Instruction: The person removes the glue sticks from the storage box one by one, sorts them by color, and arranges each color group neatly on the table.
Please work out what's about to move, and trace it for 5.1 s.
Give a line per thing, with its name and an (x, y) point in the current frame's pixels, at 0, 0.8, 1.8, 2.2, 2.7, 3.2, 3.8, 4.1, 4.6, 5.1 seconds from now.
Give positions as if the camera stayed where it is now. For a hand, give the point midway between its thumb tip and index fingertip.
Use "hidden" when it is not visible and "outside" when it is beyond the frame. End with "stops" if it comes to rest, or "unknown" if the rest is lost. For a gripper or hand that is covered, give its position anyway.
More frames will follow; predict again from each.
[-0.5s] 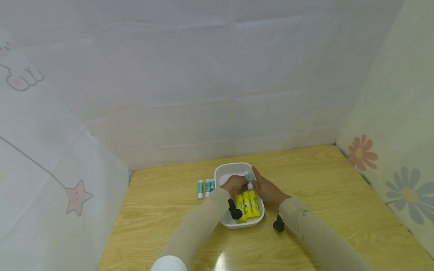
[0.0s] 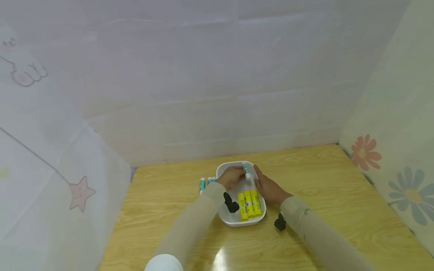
teal and white glue stick: (246, 172) (212, 160) (195, 186) (196, 187) (197, 188) stops
left hand: (240, 169) (206, 159) (189, 184) (190, 185) (191, 185) (193, 184) (191, 183) (189, 176) (201, 172) (215, 177)

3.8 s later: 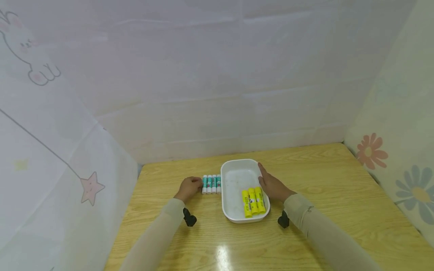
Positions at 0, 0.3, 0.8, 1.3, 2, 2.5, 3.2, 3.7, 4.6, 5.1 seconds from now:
left hand: (196, 180) (194, 173) (205, 169) (220, 174) (228, 182) (232, 189) (235, 191) (238, 193) stops

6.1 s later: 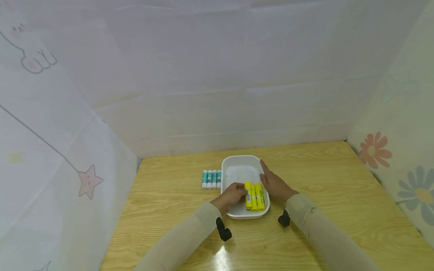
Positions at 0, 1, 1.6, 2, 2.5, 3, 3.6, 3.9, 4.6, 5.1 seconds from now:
yellow glue stick: (248, 195) (249, 191) (248, 188) (241, 185) (228, 182) (216, 185) (214, 199) (214, 204) (216, 205) (217, 206)
left hand: (241, 189) (243, 184) (242, 180) (235, 177) (222, 173) (209, 177) (208, 191) (209, 195) (211, 198) (211, 199)

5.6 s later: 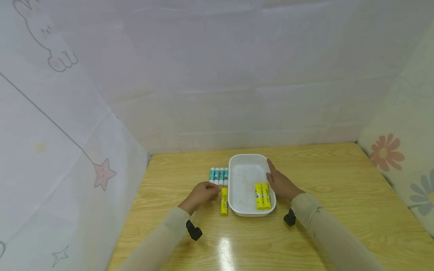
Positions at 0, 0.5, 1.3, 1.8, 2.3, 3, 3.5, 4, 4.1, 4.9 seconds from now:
left hand: (214, 189) (223, 178) (240, 181) (243, 186) (246, 187) (252, 191) (253, 193) (254, 194) (254, 193) (253, 186)

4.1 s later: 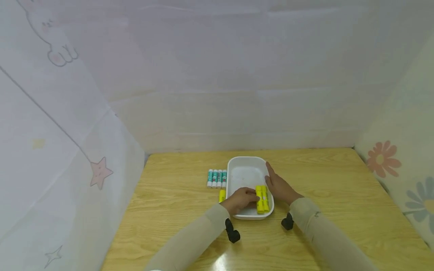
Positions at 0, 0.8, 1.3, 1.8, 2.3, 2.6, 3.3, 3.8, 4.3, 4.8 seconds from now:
yellow glue stick: (260, 199) (259, 193) (255, 187) (227, 185) (214, 196) (213, 200) (215, 206) (217, 209) (222, 212) (222, 212)
left hand: (253, 196) (252, 188) (246, 181) (217, 179) (203, 190) (203, 194) (206, 198) stops

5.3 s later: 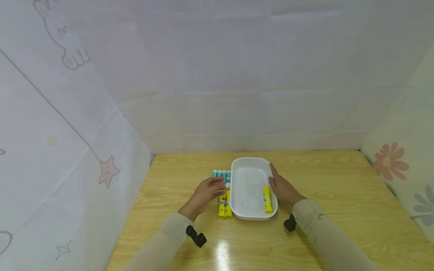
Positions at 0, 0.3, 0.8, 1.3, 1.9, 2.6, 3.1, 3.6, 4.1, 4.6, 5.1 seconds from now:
yellow glue stick: (267, 199) (267, 199) (267, 199) (267, 199) (267, 199) (267, 199) (268, 199) (267, 200) (268, 199) (267, 198) (267, 190)
left hand: (218, 181) (228, 180) (240, 184) (246, 187) (252, 192) (257, 193) (258, 196) (261, 197) (261, 197) (260, 195) (259, 187)

